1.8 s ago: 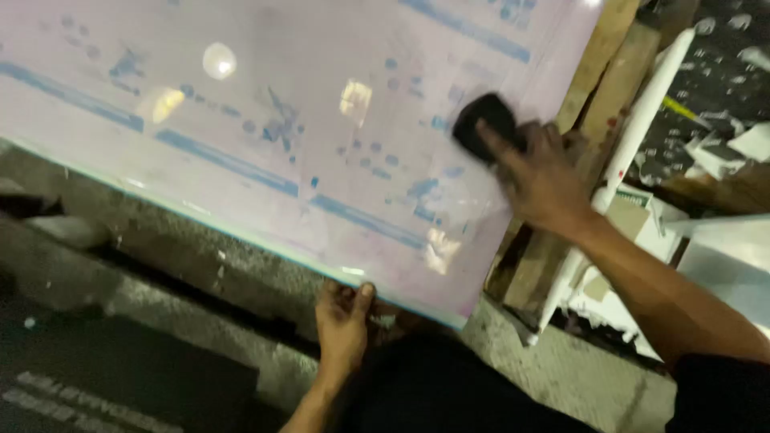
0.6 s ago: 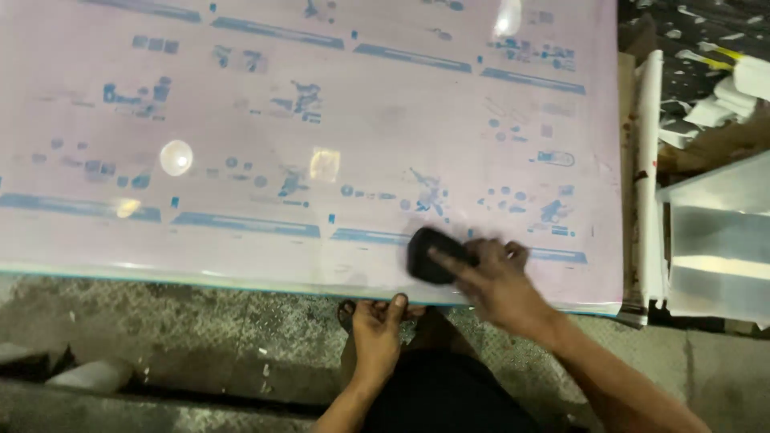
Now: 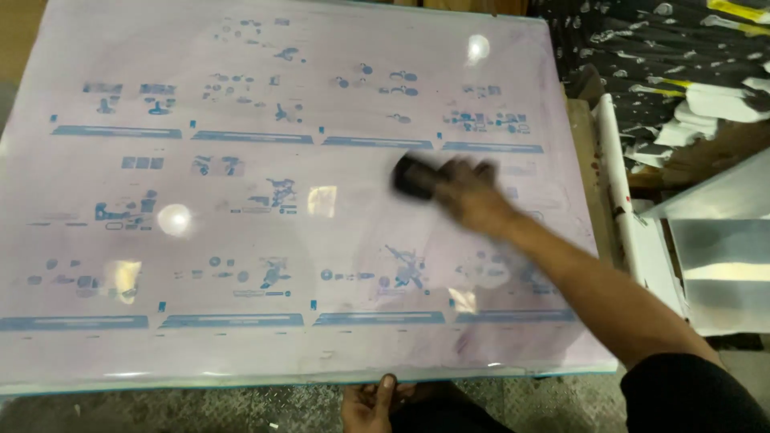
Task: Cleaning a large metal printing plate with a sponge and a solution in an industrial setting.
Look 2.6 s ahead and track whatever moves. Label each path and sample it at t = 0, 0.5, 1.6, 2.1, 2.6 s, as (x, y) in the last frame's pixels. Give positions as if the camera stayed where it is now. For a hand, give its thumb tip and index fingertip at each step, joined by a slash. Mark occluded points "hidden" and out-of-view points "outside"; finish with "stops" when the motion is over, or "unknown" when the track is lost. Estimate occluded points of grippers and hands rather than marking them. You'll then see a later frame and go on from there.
black sponge: (416, 177) (314, 176) (454, 365) hidden hidden
left hand: (389, 378)/(373, 362) (386, 371)/(373, 356) outside outside/(354, 426) (478, 375)/(459, 349)
right hand: (439, 202)/(415, 175) (334, 197)/(307, 180) (454, 374)/(461, 356) (446, 344)/(456, 330) (545, 370)/(561, 350)

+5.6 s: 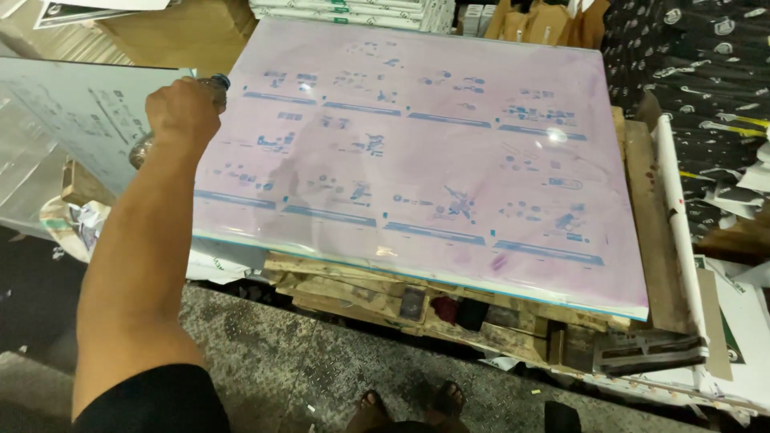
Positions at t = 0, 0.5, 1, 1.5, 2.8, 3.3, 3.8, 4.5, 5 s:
black sponge: hidden hidden (552, 417) (540, 403) hidden hidden (542, 386) outside outside
plastic bottle with blue cap: (176, 121) (110, 182) (133, 270) (294, 189) (151, 115) (60, 165) (97, 276) (438, 307) hidden
left hand: (219, 105)/(193, 100) (166, 176)/(129, 168) (184, 264)/(160, 244) (331, 202)/(315, 181) (192, 103)/(165, 98) (118, 149)/(77, 147) (146, 261)/(115, 258) (432, 316)/(422, 296) (539, 326)/(523, 309)

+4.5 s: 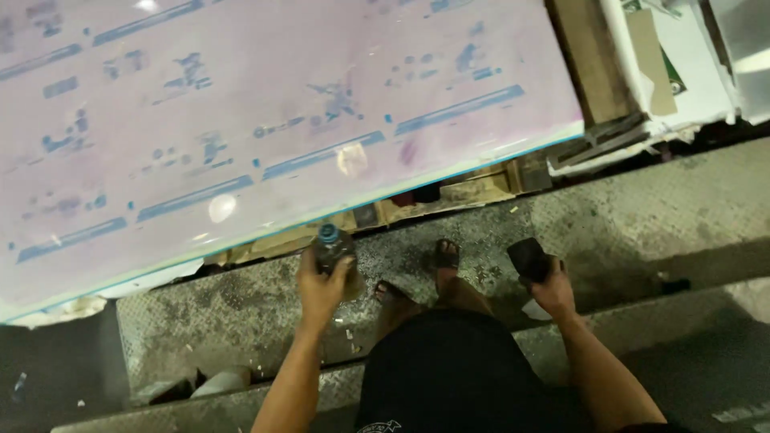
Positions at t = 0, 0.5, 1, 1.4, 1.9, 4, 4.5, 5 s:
black sponge: (527, 259) (565, 302) (562, 343) (565, 332) (571, 318) (504, 84) (452, 22) (118, 152)
left hand: (347, 259)/(328, 245) (464, 185)/(444, 177) (482, 164)/(470, 158) (468, 177)/(459, 177) (473, 181)/(456, 178) (43, 387)/(50, 369) outside outside
right hand: (524, 276)/(548, 253) (554, 317)/(579, 305) (557, 356)/(589, 350) (556, 349)/(594, 338) (559, 336)/(591, 326) (489, 120)/(514, 78) (451, 58)/(470, 17) (142, 186)/(125, 152)

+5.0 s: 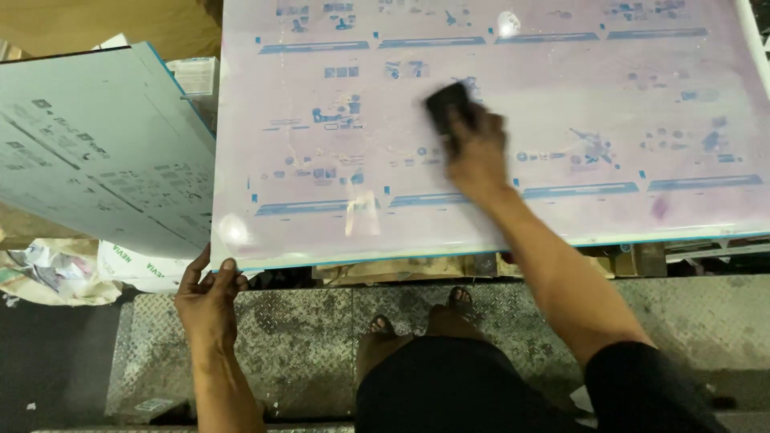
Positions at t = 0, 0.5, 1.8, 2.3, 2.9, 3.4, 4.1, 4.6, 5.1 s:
black sponge: (450, 109) (373, 140) (594, 127) (426, 166) (329, 191) (690, 176) (565, 159) (342, 205) (255, 186)
left hand: (231, 261)/(215, 245) (247, 250)/(236, 233) (240, 253)/(228, 234) (240, 252)/(224, 233) (241, 250)/(228, 230) (239, 252)/(225, 232) (236, 253)/(224, 235) (262, 240)/(248, 222) (262, 237)/(251, 220)
right hand: (449, 142)/(454, 111) (390, 172)/(378, 136) (574, 150)/(592, 122) (449, 198)/(426, 164) (348, 225)/(344, 191) (654, 204)/(679, 178) (563, 196)/(567, 161) (359, 233)/(350, 205) (272, 208)/(263, 181)

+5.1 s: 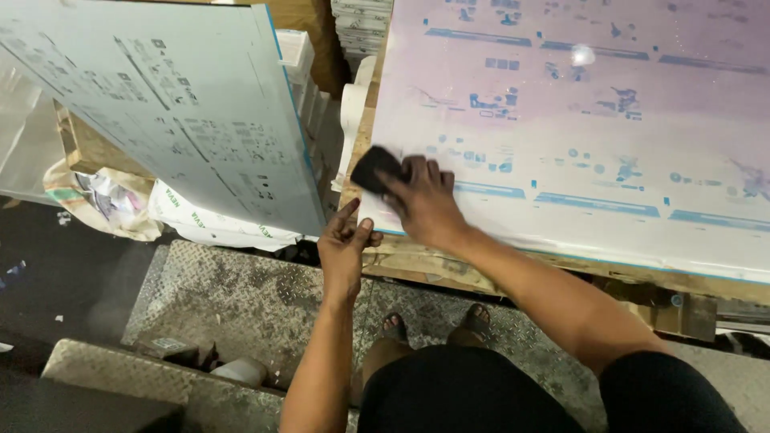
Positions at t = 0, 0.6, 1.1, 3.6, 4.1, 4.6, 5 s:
black sponge: (377, 171) (422, 182) (671, 106) (751, 58) (640, 49) outside (401, 15)
right hand: (389, 196)/(384, 167) (439, 210)/(428, 180) (660, 112)/(676, 110) (715, 81)/(729, 67) (644, 79)/(643, 52) outside (424, 21)/(404, 4)

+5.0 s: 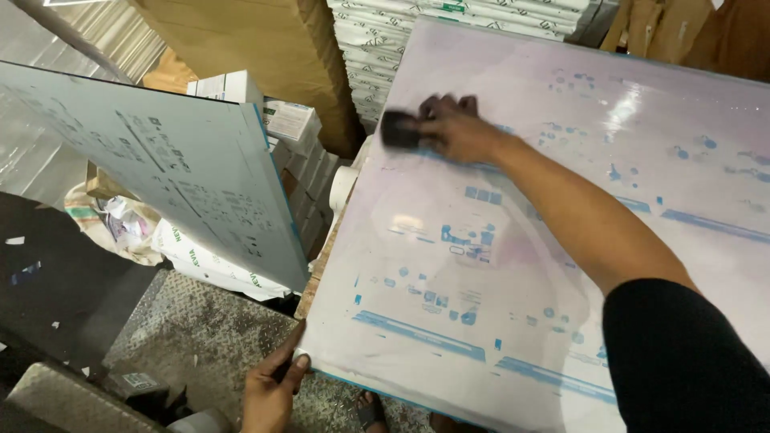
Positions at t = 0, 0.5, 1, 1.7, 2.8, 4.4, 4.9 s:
black sponge: (401, 130) (378, 162) (329, 288) (456, 161) (523, 201) outside hidden
left hand: (307, 361)/(300, 327) (300, 359)/(292, 328) (290, 359)/(284, 335) (283, 362)/(273, 333) (290, 336)/(284, 308) (289, 365)/(286, 334) (309, 234)/(318, 225)
right hand: (424, 139)/(405, 118) (404, 176)/(382, 156) (363, 282)/(331, 272) (473, 188)/(461, 164) (513, 233)/(523, 204) outside unknown

